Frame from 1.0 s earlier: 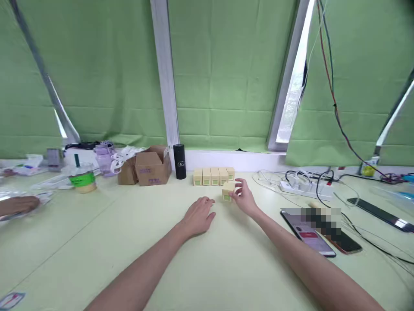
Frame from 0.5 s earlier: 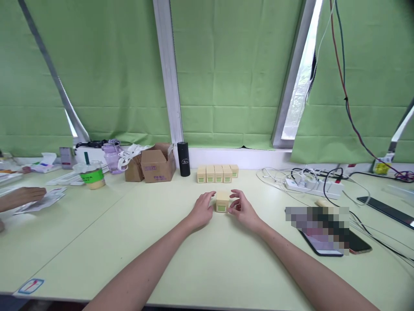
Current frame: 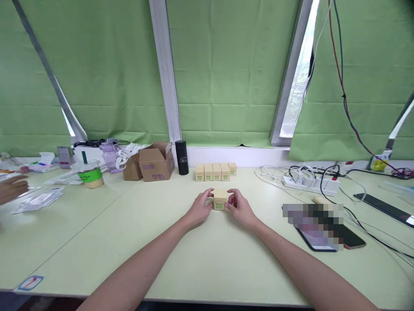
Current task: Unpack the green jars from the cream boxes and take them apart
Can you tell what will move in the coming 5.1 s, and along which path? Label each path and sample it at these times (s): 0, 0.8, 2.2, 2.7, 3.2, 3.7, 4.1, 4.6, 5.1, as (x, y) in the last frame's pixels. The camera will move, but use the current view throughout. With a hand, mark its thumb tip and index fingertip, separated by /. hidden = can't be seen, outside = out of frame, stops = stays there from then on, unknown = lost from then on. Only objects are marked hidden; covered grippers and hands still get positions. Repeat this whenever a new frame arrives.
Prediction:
left hand: (211, 203)/(214, 189) (207, 200)/(211, 189) (219, 202)/(214, 192) (216, 202)/(217, 192) (219, 202)/(221, 195) (219, 203)/(223, 194) (221, 206)/(223, 195) (222, 208)/(223, 196) (219, 207)/(218, 193)
right hand: (227, 204)/(227, 193) (228, 200)/(226, 193) (232, 198)/(231, 190) (229, 196)/(232, 186) (227, 201)/(231, 187) (228, 201)/(229, 188) (228, 202)/(229, 190) (228, 202)/(229, 190) (235, 192)/(235, 187)

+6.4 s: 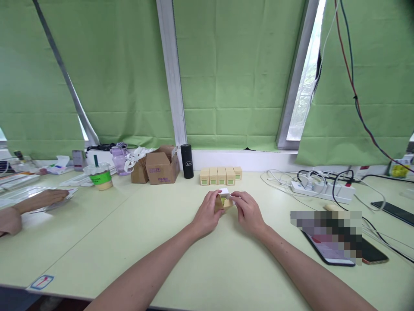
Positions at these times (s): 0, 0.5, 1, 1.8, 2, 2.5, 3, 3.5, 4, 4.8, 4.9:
small cream box: (224, 200) (224, 201) (223, 203) (225, 203) (224, 202) (217, 193) (214, 193) (217, 191) (223, 195) (226, 194) (226, 194)
green jar base: (226, 203) (224, 202) (225, 203) (230, 202) (232, 200) (241, 197) (239, 202) hidden hidden hidden hidden
left hand: (223, 209)/(223, 192) (222, 210)/(223, 193) (223, 210)/(223, 193) (223, 212)/(226, 196) (221, 210)/(224, 193) (214, 202)/(212, 185) (214, 192)/(206, 185) (211, 191)/(213, 188) (215, 192)/(218, 190) (225, 203)/(223, 191) (225, 203)/(223, 191)
right hand: (239, 205)/(228, 200) (235, 208)/(234, 208) (233, 209)/(229, 200) (234, 199)/(234, 203) (237, 195)/(238, 199) (245, 191)/(246, 194) (242, 195)/(241, 196) (231, 198)/(231, 195) stops

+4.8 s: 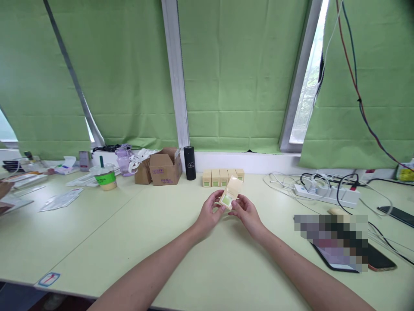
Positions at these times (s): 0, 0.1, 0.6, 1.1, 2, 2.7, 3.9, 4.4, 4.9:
small cream box: (229, 195) (229, 195) (229, 196) (230, 195) (229, 198) (228, 199) (238, 207) (236, 202) (198, 191)
left hand: (228, 205)/(226, 193) (228, 205)/(226, 192) (223, 214)/(226, 193) (226, 207)/(224, 195) (228, 211)/(224, 196) (223, 200)/(218, 194) (223, 210)/(232, 213) (222, 206)/(229, 203) (193, 187)/(191, 186)

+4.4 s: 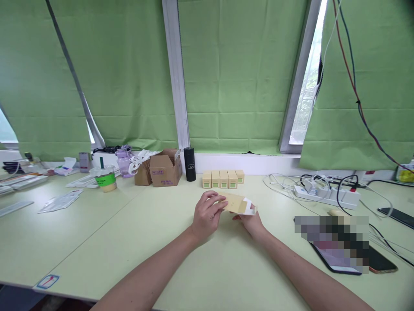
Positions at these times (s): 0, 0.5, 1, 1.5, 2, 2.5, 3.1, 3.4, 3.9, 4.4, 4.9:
small cream box: (236, 204) (199, 192) (194, 196) stops
green jar base: hidden (243, 203) (243, 203) (243, 203) (244, 205) (243, 200) (239, 198) (239, 197) (239, 196) (238, 197) (233, 203)
left hand: (222, 207)/(230, 205) (193, 188)/(191, 187) (190, 191)/(187, 193) (187, 189)/(183, 189) (210, 200)/(212, 197) (222, 217)/(228, 204) (223, 218)/(233, 200) (224, 217)/(232, 200) (222, 203)/(226, 197) (233, 196)/(231, 192) (226, 200)/(228, 201)
right hand: (232, 205)/(232, 202) (227, 209)/(228, 214) (227, 210)/(229, 213) (250, 200)/(251, 193) (244, 211)/(246, 202) (242, 204)/(245, 196) (244, 198)/(241, 194) (244, 198)/(243, 194) (243, 197)/(246, 190) (238, 203)/(247, 188) (233, 211)/(237, 195)

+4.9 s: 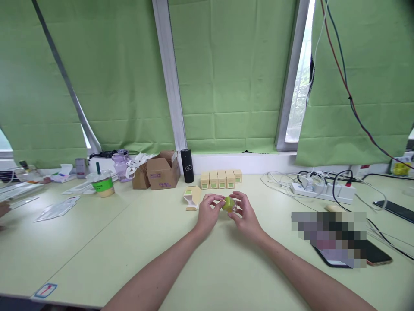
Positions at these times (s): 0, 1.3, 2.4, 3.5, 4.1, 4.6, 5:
green jar base: (228, 204) (216, 199) (219, 204) (229, 200) (232, 199) (230, 201) (227, 203)
clear plastic jar cover: hidden (241, 191) hidden (253, 197) stops
white jar insert: hidden (220, 199) (223, 203) (235, 200) (237, 198) (235, 201) (229, 203)
left hand: (223, 201)/(224, 201) (213, 192)/(211, 198) (218, 204)/(216, 205) (218, 202)/(219, 204) (219, 202)/(218, 204) (222, 200)/(219, 201) (226, 201)/(226, 197)
right hand: (229, 211)/(233, 195) (244, 197)/(243, 189) (250, 196)/(244, 188) (235, 199)/(231, 197) (237, 197)/(237, 198) (232, 205)/(238, 197) (229, 208)/(233, 198)

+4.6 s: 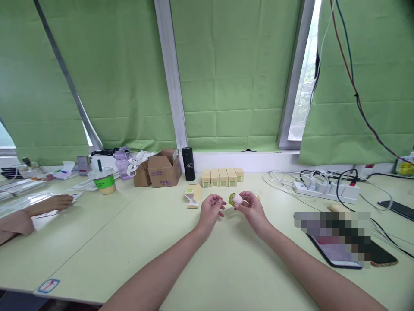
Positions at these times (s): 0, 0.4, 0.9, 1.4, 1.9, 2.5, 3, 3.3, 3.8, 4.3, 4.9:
green jar base: (233, 200) (230, 202) (230, 204) (229, 205) (227, 204) (227, 204) (228, 202) (224, 199) stops
white jar insert: (237, 200) (232, 202) (232, 204) (231, 205) (230, 205) (233, 204) (240, 195) (248, 191) (247, 190) (244, 192) (241, 193)
left hand: (224, 199)/(222, 200) (228, 200)/(228, 196) (229, 202)/(229, 197) (229, 205)/(232, 201) (227, 205)/(231, 202) (232, 209)/(230, 198) (231, 204)/(228, 197) (228, 202)/(223, 194) stops
right hand: (234, 204)/(240, 196) (232, 207)/(235, 197) (235, 208)/(230, 197) (234, 209)/(226, 202) (234, 208)/(227, 203) (232, 205)/(231, 201) (242, 192)/(240, 193) (252, 188)/(247, 191) (250, 188)/(246, 187) unknown

